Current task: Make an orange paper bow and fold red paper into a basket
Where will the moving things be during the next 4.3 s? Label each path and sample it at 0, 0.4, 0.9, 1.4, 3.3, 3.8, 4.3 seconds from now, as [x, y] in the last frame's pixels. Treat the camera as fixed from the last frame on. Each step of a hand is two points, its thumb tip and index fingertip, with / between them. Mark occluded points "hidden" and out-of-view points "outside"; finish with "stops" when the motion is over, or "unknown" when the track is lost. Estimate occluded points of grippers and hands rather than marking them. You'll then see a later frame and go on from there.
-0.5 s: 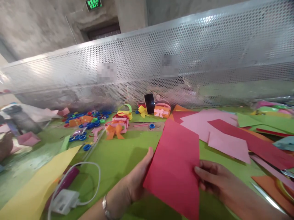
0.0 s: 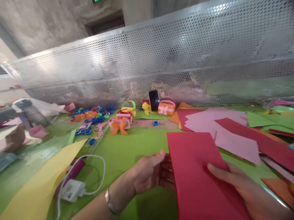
red paper sheet: [202, 177] [201, 178] [183, 167] [175, 172] [208, 199] [200, 199] [189, 199]
left hand: [168, 152]/[180, 165] [184, 171]/[185, 180] [170, 157]/[167, 158] [170, 161]/[159, 161] [177, 180]/[182, 179] [177, 189]/[180, 165] [178, 172]/[177, 173]
right hand: [205, 163]/[197, 159] [202, 161]/[197, 158] [199, 159]/[196, 160] [208, 149]/[204, 145] unknown

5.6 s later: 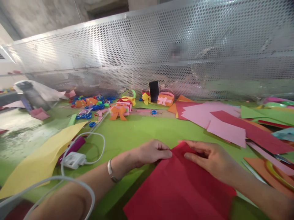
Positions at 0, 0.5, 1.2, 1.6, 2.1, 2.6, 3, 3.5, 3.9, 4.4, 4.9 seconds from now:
red paper sheet: [180, 189] [178, 187] [179, 188] [177, 189] [177, 195] [183, 196] [186, 195] [172, 137] [175, 144] [179, 147] [178, 143]
left hand: [175, 156]/[166, 162] [176, 152]/[169, 159] [178, 158]/[166, 162] [179, 157]/[168, 162] [181, 157]/[168, 162] [179, 159]/[167, 164] [179, 160]/[166, 165] [152, 126]/[154, 129] [155, 130]/[153, 127] [172, 179]/[172, 174] [170, 170]/[171, 172]

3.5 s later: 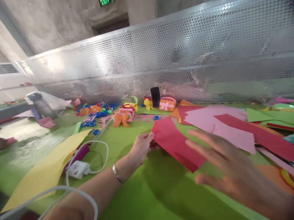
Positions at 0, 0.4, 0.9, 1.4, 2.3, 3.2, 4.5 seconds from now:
red paper sheet: [177, 144] [180, 151] [184, 155] [183, 150] [179, 150] stops
left hand: [155, 132]/[158, 136] [159, 136]/[156, 134] [179, 190]/[179, 184] [176, 179]/[178, 181] [184, 194]/[181, 188] [171, 175]/[176, 183] [175, 192]/[177, 182]
right hand: [194, 169]/[188, 141] [202, 169]/[190, 176] unknown

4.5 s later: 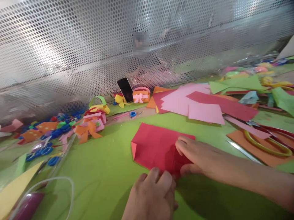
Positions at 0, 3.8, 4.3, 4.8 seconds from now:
red paper sheet: [161, 149] [173, 184] [172, 184] [173, 199]
left hand: [169, 199]/[169, 185] [134, 160]/[137, 137] [134, 156]/[141, 159] [139, 156]/[143, 161]

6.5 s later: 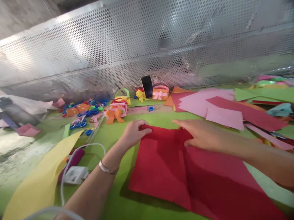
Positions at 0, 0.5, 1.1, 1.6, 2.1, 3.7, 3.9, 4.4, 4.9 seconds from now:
red paper sheet: [188, 174] [190, 166] [195, 164] [195, 170] [197, 170] [186, 164] stops
left hand: [151, 131]/[149, 132] [147, 145]/[148, 129] [180, 164]/[176, 147] [186, 159]/[179, 145] [186, 160]/[177, 133] [172, 147]/[173, 146] [177, 150]/[176, 146] [179, 152]/[185, 137] [180, 153]/[188, 147]
right hand: [188, 142]/[175, 125] [190, 140]/[190, 140] [190, 137]/[198, 137] [192, 140]/[195, 144] [191, 136]/[194, 141] unknown

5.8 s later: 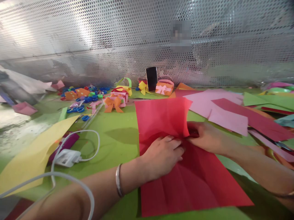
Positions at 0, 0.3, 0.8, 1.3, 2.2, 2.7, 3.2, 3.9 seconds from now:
red paper sheet: [179, 164] [181, 165] [180, 163] [178, 163] [177, 150] [177, 154] [174, 152] [163, 156]
left hand: [182, 159]/[182, 151] [182, 159]/[181, 152] [180, 155]/[184, 145] [176, 148]/[179, 145] [153, 131]/[155, 131] [152, 133]/[152, 130] [152, 132]/[149, 132] [148, 133]/[145, 127]
right hand: [186, 139]/[179, 136] [187, 138]/[178, 134] [187, 140]/[181, 135] [188, 141]/[182, 137] [182, 133]/[184, 135] [181, 133]/[189, 140] [180, 135]/[194, 141] [177, 141]/[187, 148]

